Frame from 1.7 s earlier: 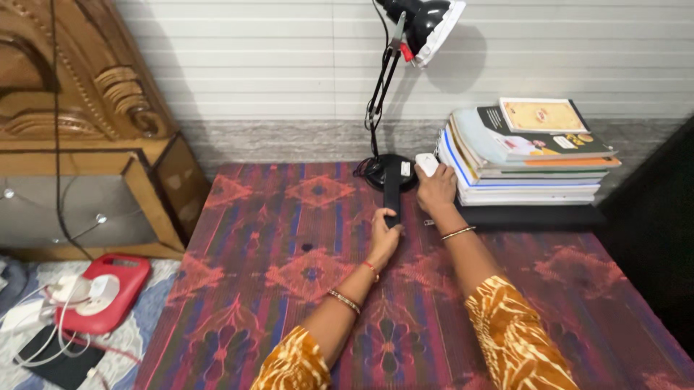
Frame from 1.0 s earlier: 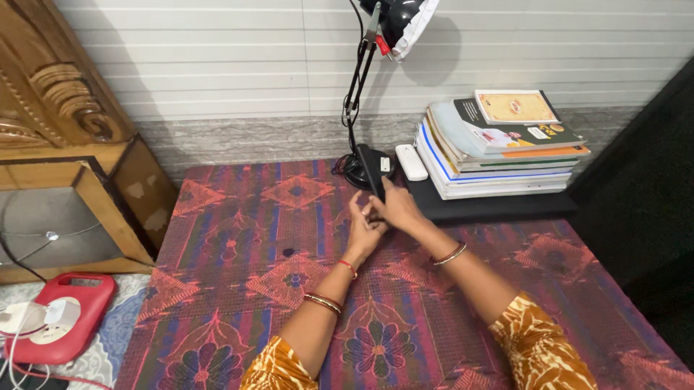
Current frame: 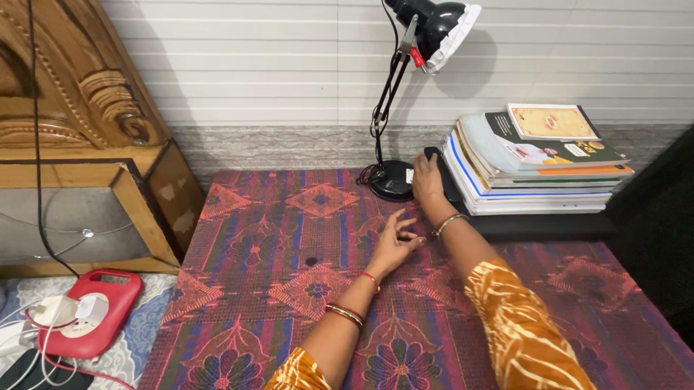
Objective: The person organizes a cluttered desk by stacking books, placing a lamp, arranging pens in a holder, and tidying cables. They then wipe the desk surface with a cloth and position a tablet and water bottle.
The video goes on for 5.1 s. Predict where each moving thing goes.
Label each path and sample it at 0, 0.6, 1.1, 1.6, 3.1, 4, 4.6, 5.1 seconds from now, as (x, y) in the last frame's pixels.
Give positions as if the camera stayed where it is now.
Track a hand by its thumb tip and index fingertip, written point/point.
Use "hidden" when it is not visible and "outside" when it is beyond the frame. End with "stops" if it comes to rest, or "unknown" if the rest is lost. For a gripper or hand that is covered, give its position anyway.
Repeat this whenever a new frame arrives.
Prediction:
black remote control: (442, 173) (440, 160) (446, 183) hidden hidden hidden hidden hidden
left hand: (422, 240)/(404, 209) (413, 236)/(403, 210) (342, 267)/(342, 255) outside outside outside outside outside
right hand: (417, 179)/(419, 162) (422, 176)/(421, 158) (353, 271)/(348, 249) outside outside outside outside outside

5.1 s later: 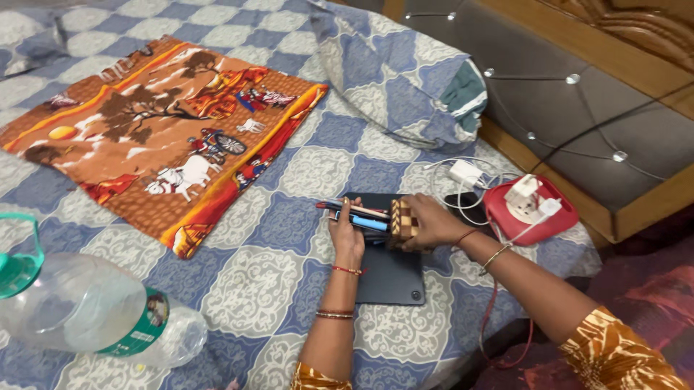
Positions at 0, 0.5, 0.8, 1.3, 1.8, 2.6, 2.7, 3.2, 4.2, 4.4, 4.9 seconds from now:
checkered wooden pen holder: (406, 223) (451, 242) (453, 253) (469, 260) (472, 264) (481, 269) stops
bunch of pens: (363, 217) (444, 233) (458, 237) (473, 238) (482, 239) (491, 251) stops
red pen with white label: hidden (379, 210) (379, 210) (379, 210) (379, 210) (379, 210) (379, 210) (383, 213) (449, 183) (430, 178) (414, 214)
plain red pen: hidden hidden (431, 187) (431, 187) (431, 187) (431, 187) (431, 187) (431, 187) (449, 197) (462, 184) (482, 199)
left hand: (348, 200)/(345, 198) (441, 224)/(422, 200) (457, 233)/(451, 204) (450, 234)/(448, 203) (465, 252)/(464, 216) (466, 262)/(471, 222) (457, 251)/(464, 215) (375, 215)/(373, 210) (450, 203)/(442, 195) (433, 201)/(437, 196) (406, 228)/(411, 211)
right hand: (406, 250)/(402, 200) (442, 270)/(446, 220) (454, 283)/(452, 225) (465, 233)/(464, 197) (479, 215)/(467, 206) (485, 216)/(461, 194) (482, 216)/(461, 191) (521, 184)/(488, 178) (461, 213)/(468, 194) (465, 202)/(464, 191) (480, 205)/(508, 163)

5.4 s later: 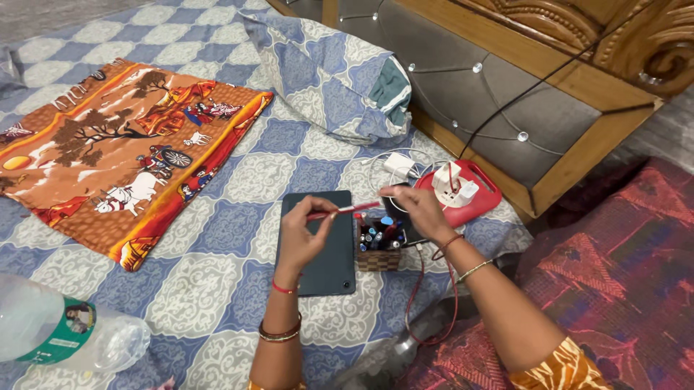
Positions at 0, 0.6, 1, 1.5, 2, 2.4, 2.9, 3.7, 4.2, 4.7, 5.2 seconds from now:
checkered wooden pen holder: (377, 251) (377, 251) (382, 245) (369, 239) (382, 239) (391, 240) (669, 334) outside outside outside outside
bunch of pens: (378, 232) (378, 232) (380, 232) (366, 230) (381, 226) (386, 225) (684, 299) outside outside outside outside
left hand: (332, 215)/(329, 208) (397, 215)/(394, 192) (400, 245)/(384, 212) (396, 255)/(359, 199) (391, 254)/(362, 214) (400, 257)/(364, 212) (639, 326)/(611, 252) outside outside outside outside
right hand: (397, 194)/(383, 197) (409, 181)/(390, 186) (413, 179)/(381, 175) (367, 202)/(369, 183) (418, 177)/(390, 169) (420, 174)/(383, 173) (616, 326)/outside outside outside outside outside

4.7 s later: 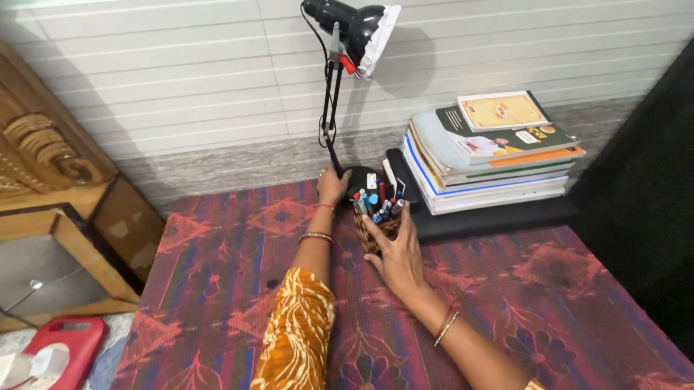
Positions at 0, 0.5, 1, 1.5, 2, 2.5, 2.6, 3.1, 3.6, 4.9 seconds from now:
checkered wooden pen holder: (380, 227) (381, 191) (379, 175) (377, 161) (401, 158) stops
bunch of pens: (378, 204) (384, 168) (380, 152) (377, 137) (400, 131) stops
black desk lamp: (330, 106) (304, 103) (300, 107) (301, 110) (327, 107) stops
red extension board: (56, 355) (56, 355) (56, 355) (56, 355) (56, 355) (56, 355) (56, 355) (56, 355) (85, 342) (63, 330)
left hand: (351, 172)/(338, 169) (323, 161)/(318, 162) (314, 162)/(311, 162) (318, 161)/(310, 161) (342, 172)/(302, 177) (159, 318)/(155, 309) (92, 367)/(92, 362) outside (101, 351)/(47, 372) (25, 355)/(34, 356)
right hand: (366, 257)/(364, 216) (367, 219)/(371, 178) (363, 199)/(368, 163) (363, 182)/(370, 149) (353, 242)/(376, 215) (248, 328)/(264, 286) (189, 371)/(202, 324) outside outside (111, 351)/(129, 334)

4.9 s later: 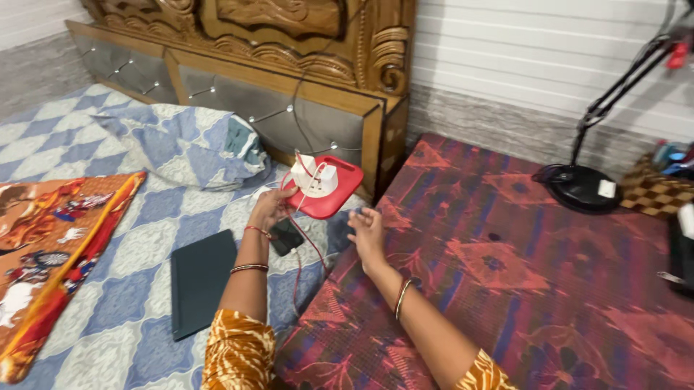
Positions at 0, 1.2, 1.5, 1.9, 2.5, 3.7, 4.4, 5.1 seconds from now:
red extension board: (322, 185) (438, 161) (435, 168) (447, 156) (452, 159) (445, 145) stops
white charging cable: (293, 212) (358, 181) (358, 181) (358, 181) (414, 162) (364, 177) (364, 177) (336, 178)
left hand: (294, 189)/(294, 193) (395, 174)/(396, 170) (398, 166)/(401, 162) (410, 160)/(416, 150) (408, 173)/(413, 172) (428, 175)/(433, 164) (303, 205)/(296, 198) (288, 208)/(282, 190)
right hand: (352, 214)/(358, 210) (458, 168)/(469, 160) (448, 198)/(462, 158) (445, 180)/(466, 155) (447, 188)/(476, 151) (458, 172)/(468, 149) (395, 189)/(398, 182) (341, 181)/(344, 182)

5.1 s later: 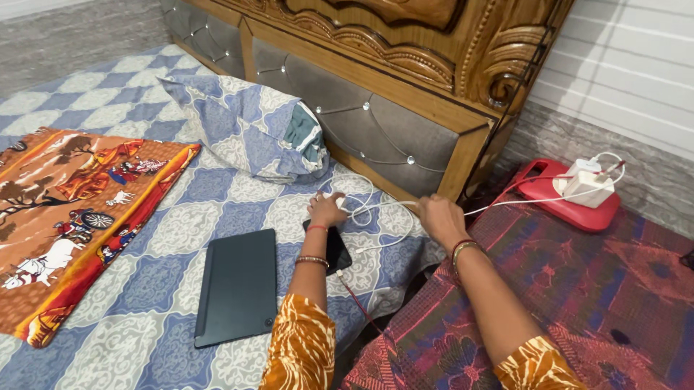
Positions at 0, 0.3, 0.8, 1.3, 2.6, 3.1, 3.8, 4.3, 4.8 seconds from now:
white charging cable: (418, 204) (440, 179) (475, 170) (496, 166) (471, 92) (544, 207) (576, 190) (596, 208) (571, 213)
white charger with cable: (331, 200) (342, 199) (370, 204) (363, 206) (379, 213) stops
left hand: (346, 216)/(344, 195) (369, 213)/(369, 194) (395, 211)/(382, 205) (360, 186)/(365, 185) (382, 128)/(379, 127) (480, 196)/(480, 192) (539, 189)/(542, 181) (436, 193)/(421, 197) (342, 243)/(293, 229)
right hand: (419, 205)/(422, 207) (442, 181)/(444, 182) (479, 175)/(475, 176) (511, 171)/(502, 170) (478, 158)/(478, 159) (540, 210)/(543, 200) (474, 239)/(471, 222) (550, 201)/(527, 201) (515, 205)/(495, 205)

